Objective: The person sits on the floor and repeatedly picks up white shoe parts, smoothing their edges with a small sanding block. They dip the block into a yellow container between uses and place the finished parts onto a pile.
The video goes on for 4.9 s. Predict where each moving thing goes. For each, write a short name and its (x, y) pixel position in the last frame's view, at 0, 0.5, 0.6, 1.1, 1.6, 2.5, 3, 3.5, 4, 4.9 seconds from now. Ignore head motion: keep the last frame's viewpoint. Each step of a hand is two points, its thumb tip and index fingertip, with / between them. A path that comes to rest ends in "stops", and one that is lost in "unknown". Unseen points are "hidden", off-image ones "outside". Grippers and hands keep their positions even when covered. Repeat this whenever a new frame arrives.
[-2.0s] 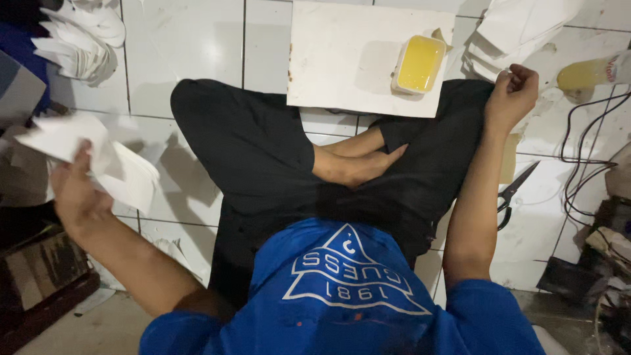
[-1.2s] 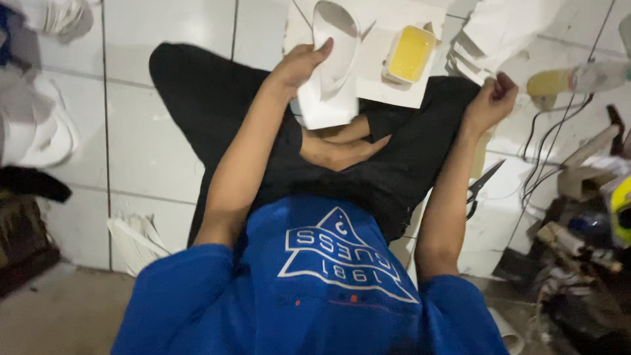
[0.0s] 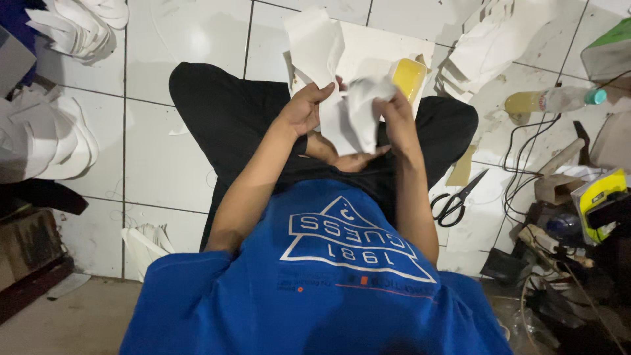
stack of long white shoe parts: (318, 67) (320, 83) (318, 82) (299, 83) (317, 75) (316, 65) stops
stack of small curved white shoe parts: (357, 116) (345, 151) (335, 144) (379, 136) (346, 31) (339, 137) (334, 74) (339, 71) (341, 66) (341, 66)
small tan sanding block: (422, 61) (422, 61) (422, 61) (422, 61) (422, 61) (422, 61) (422, 61) (430, 68) (426, 83) (425, 78)
left hand: (335, 84)/(340, 79) (314, 68)/(328, 84) (321, 61)/(341, 55) (262, 84)/(261, 63) (312, 140)/(314, 128) (329, 140)/(336, 130) (321, 83)/(320, 56) (333, 76)/(337, 68) (343, 84)/(336, 55) (340, 77)/(344, 55)
right hand: (377, 101)/(376, 88) (344, 142)/(354, 140) (338, 158)/(340, 147) (380, 128)/(374, 112) (321, 33)/(321, 29) (351, 163)/(341, 142) (442, 61)/(437, 55) (434, 68)/(433, 64) (425, 88)/(425, 79) (422, 79)/(423, 74)

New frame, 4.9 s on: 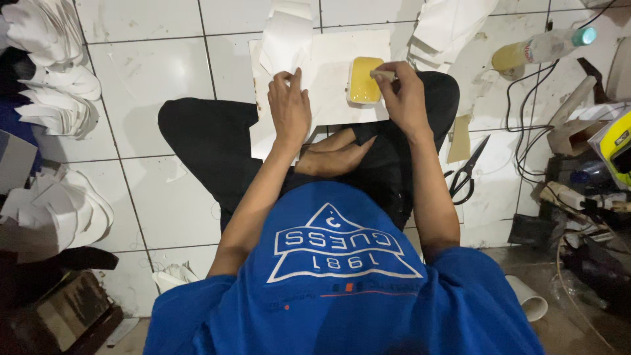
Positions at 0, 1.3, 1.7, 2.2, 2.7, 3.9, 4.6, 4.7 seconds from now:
curved white shoe part: hidden hidden hidden (306, 78) (319, 95) (329, 96) (342, 144) (342, 152)
small tan sanding block: (383, 75) (385, 82) (383, 76) (370, 71) (368, 71) (378, 106) (379, 122) (381, 122)
left hand: (302, 91)/(299, 70) (300, 94)/(299, 76) (300, 90)/(298, 72) (305, 88)/(302, 73) (316, 87)/(313, 76) (324, 77)/(324, 67) (348, 123)/(351, 105) (349, 131)/(350, 112)
right hand: (380, 76)/(380, 71) (373, 83)/(378, 76) (369, 77)/(375, 70) (364, 75)/(362, 68) (366, 77)/(365, 71) (371, 113)/(373, 102) (363, 123)/(366, 115) (365, 121)/(368, 115)

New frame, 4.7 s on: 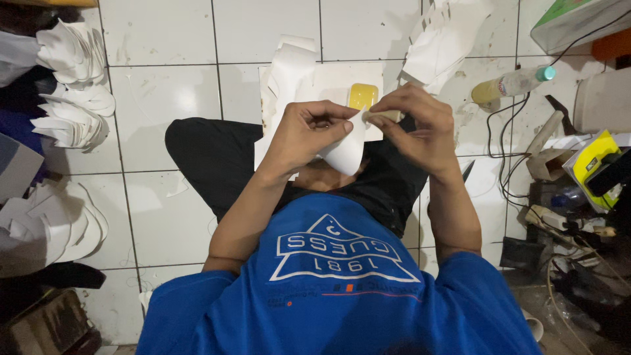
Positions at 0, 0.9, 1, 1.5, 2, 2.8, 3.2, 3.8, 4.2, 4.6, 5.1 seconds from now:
curved white shoe part: (346, 148) (342, 142) (337, 151) (343, 146) (343, 139) (320, 122) (322, 113) (338, 131) (333, 129) (334, 125) (339, 130)
small tan sanding block: (382, 116) (373, 135) (371, 145) (373, 129) (381, 130) (374, 98) (374, 120) (371, 129) (369, 140) (373, 131) (371, 118)
left hand: (352, 128)/(353, 113) (346, 115)/(346, 105) (345, 119)/(345, 107) (345, 118)/(346, 110) (341, 146)/(339, 104) (323, 124)/(327, 116) (326, 110)/(328, 102) (347, 130)/(349, 110) (342, 131)/(341, 111) (335, 117)/(331, 100) (346, 129)/(345, 108)
right hand: (367, 116)/(370, 110) (360, 140)/(359, 133) (363, 148)/(360, 142) (363, 133)/(361, 125) (370, 134)/(370, 125) (372, 96)/(371, 96) (367, 124)/(369, 118) (362, 131)/(359, 126) (360, 139)/(357, 136) (367, 133)/(362, 129) (374, 110)/(361, 110)

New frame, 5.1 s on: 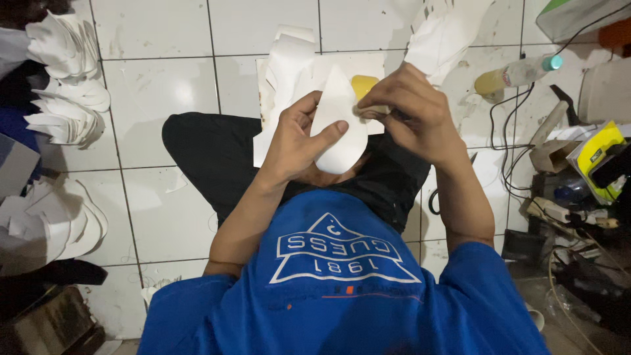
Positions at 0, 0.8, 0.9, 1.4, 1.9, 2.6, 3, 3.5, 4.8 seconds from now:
curved white shoe part: (339, 124) (317, 120) (324, 125) (322, 120) (316, 117) (306, 109) (305, 101) (314, 102) (324, 118)
small tan sanding block: (373, 111) (360, 138) (365, 130) (376, 109) (360, 116) (371, 89) (375, 100) (384, 105) (374, 118)
left hand: (346, 123)/(345, 101) (332, 126)/(323, 110) (338, 134)/(329, 116) (334, 127)/(333, 111) (331, 120)/(328, 104) (312, 120)/(307, 95) (316, 110)/(310, 101) (324, 104)/(322, 98) (342, 138)/(335, 112)
right hand: (376, 103)/(362, 104) (353, 138)/(349, 134) (360, 129)/(353, 125) (374, 104)/(363, 106) (361, 110)/(352, 109) (369, 87)/(369, 87) (375, 104)/(373, 98) (378, 106)/(376, 102) (361, 122)/(362, 114)

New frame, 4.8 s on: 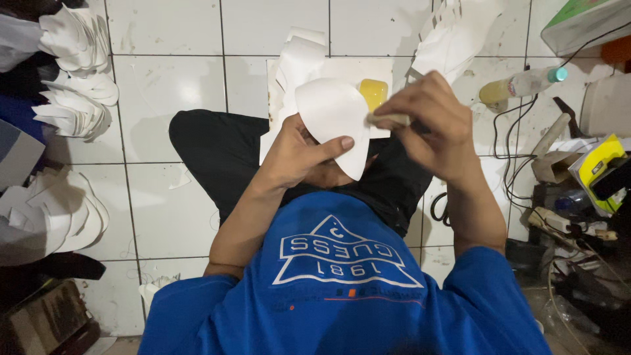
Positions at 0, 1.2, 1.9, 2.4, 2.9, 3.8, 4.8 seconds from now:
curved white shoe part: (337, 118) (325, 106) (324, 104) (328, 104) (242, 19) outside outside
small tan sanding block: (387, 120) (370, 156) (372, 164) (367, 148) (425, 130) (427, 90) (406, 95)
left hand: (354, 139)/(348, 113) (345, 134)/(342, 107) (340, 130)/(335, 101) (348, 132)/(337, 95) (243, 13)/(230, 20) outside outside
right hand: (374, 124)/(376, 116) (366, 160)/(359, 152) (374, 162)/(363, 160) (377, 158)/(365, 147) (419, 124)/(421, 126) (423, 87)/(423, 87) (399, 96)/(402, 88)

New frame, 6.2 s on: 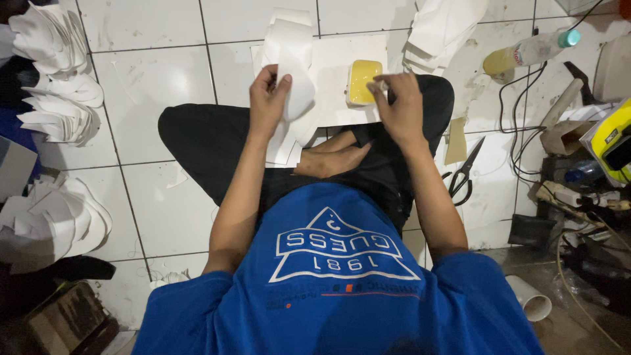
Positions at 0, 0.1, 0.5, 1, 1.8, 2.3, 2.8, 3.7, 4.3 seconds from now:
curved white shoe part: (299, 94) (295, 89) (312, 100) (347, 130) (352, 158) (347, 150) (340, 143) (338, 149) (333, 137)
small tan sanding block: (379, 86) (373, 101) (378, 103) (398, 123) (390, 122) (382, 143) (384, 156) (384, 143) (375, 158)
left hand: (288, 76)/(287, 72) (282, 72)/(281, 78) (309, 88)/(308, 85) (349, 117)/(348, 102) (358, 140)/(359, 122) (347, 123)/(346, 113) (332, 110)/(334, 105) (343, 152)/(343, 137) (343, 131)/(340, 117)
right hand: (370, 85)/(374, 81) (364, 101)/(368, 96) (370, 104)/(374, 99) (384, 127)/(393, 115) (375, 123)/(380, 117) (374, 148)/(370, 144) (374, 158)/(371, 154) (376, 146)/(373, 142) (370, 156)/(364, 158)

